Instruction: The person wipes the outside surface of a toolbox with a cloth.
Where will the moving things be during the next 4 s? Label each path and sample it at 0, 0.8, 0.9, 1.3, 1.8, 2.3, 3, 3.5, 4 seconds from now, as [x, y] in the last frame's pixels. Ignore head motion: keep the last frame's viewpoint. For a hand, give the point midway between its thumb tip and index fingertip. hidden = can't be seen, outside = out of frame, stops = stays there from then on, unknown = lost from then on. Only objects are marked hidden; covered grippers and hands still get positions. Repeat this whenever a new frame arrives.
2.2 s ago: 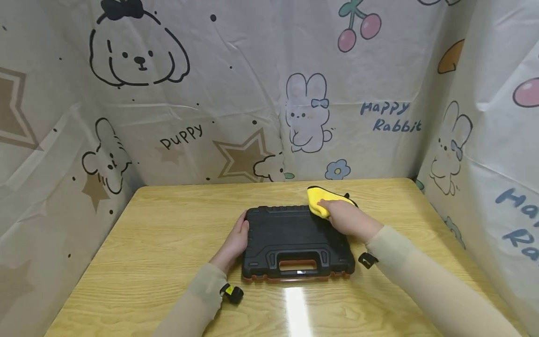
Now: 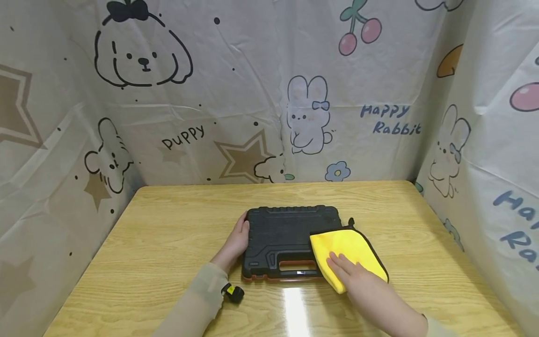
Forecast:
yellow cloth with black trim: [348, 256] [344, 251] [346, 244] [376, 234] [393, 208] [374, 214] [376, 237] [378, 242] [378, 242]
right hand: [336, 266] [343, 258] [347, 249] [374, 213] [387, 186] [368, 202] [354, 247] [347, 258] unknown

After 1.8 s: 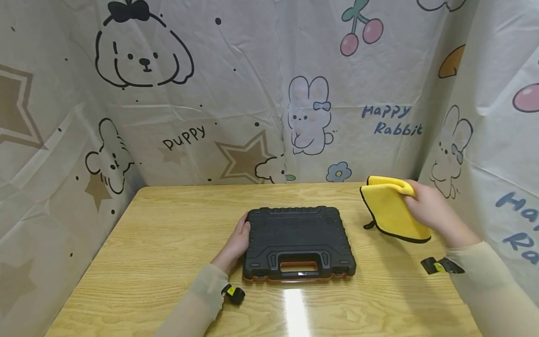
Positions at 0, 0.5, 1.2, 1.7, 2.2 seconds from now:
yellow cloth with black trim: [395, 209] [376, 214] [377, 238] [380, 243] [380, 243]
right hand: [389, 187] [369, 203] [355, 248] [348, 259] unknown

